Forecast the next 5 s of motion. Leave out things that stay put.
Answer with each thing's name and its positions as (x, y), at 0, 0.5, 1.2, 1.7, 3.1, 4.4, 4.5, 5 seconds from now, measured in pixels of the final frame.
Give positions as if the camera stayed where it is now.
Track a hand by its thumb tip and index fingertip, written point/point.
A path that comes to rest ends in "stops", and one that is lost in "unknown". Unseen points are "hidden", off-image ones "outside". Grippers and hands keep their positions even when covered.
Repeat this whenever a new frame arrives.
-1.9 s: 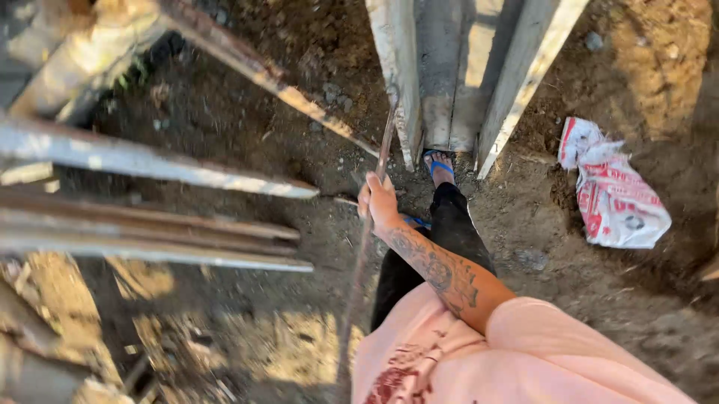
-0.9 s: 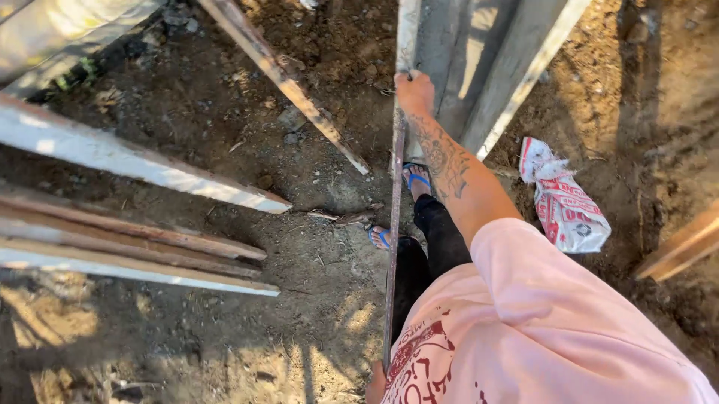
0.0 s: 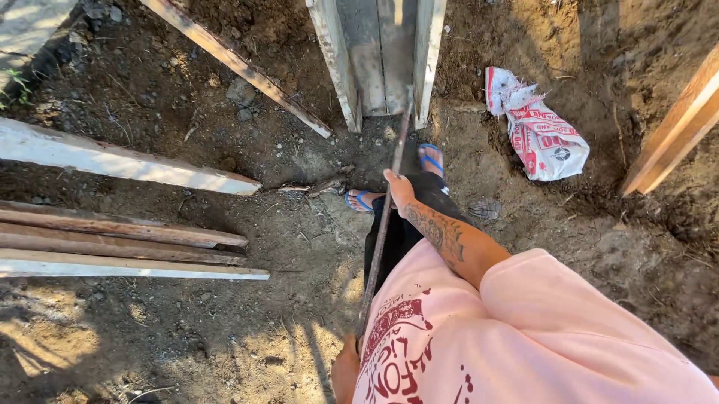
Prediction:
long steel crowbar: (384, 224) (431, 217) (451, 211) (456, 215) (443, 217) (430, 189) (434, 191) (421, 214)
left hand: (367, 342)/(357, 339) (447, 335)/(428, 327) (493, 326)/(462, 310) (493, 334)/(464, 319) (475, 338)/(454, 329) (439, 294)/(430, 294) (435, 298)/(429, 298) (430, 317)/(421, 317)
right hand: (388, 170)/(389, 177) (417, 173)/(420, 180) (430, 153)/(435, 160) (434, 153)/(437, 162) (431, 162)/(432, 169) (436, 88)/(435, 92) (440, 93)/(441, 99) (421, 203)/(423, 205)

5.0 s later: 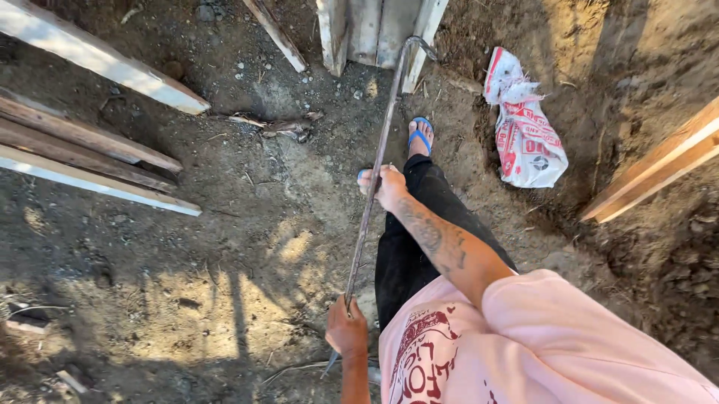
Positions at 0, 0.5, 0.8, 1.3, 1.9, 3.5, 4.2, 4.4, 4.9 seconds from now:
long steel crowbar: (374, 180) (388, 179) (390, 179) (392, 181) (398, 183) (429, 181) (451, 185) (465, 209) (428, 222)
left hand: (352, 297)/(343, 294) (375, 293)/(364, 288) (379, 287)/(369, 285) (378, 291)/(368, 287) (380, 292)/(377, 300) (433, 329)/(421, 336) (497, 378)/(448, 339) unknown
right hand: (378, 169)/(379, 171) (393, 170)/(385, 178) (398, 167)/(389, 176) (393, 173)/(388, 183) (393, 165)/(392, 178) (419, 127)/(422, 139) (431, 104)/(434, 116) (428, 94)/(433, 105) (420, 132)/(422, 144)

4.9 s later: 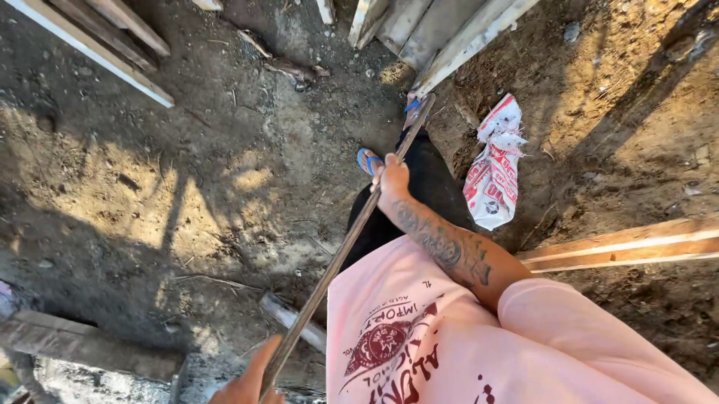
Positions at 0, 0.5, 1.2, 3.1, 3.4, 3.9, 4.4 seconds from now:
long steel crowbar: (357, 230) (346, 206) (300, 228) (296, 114) (394, 23) outside outside
left hand: (281, 378)/(276, 338) (325, 299)/(317, 281) (290, 327)/(285, 314) (301, 205)/(299, 197) (327, 187)/(326, 163) (482, 154)/(484, 104) (492, 223)/(493, 160)
right hand: (389, 154)/(386, 164) (365, 178)/(358, 190) (378, 138)/(373, 153) (425, 154)/(421, 151) (450, 171)/(443, 189) (549, 131)/(513, 138) (575, 99)/(558, 106)

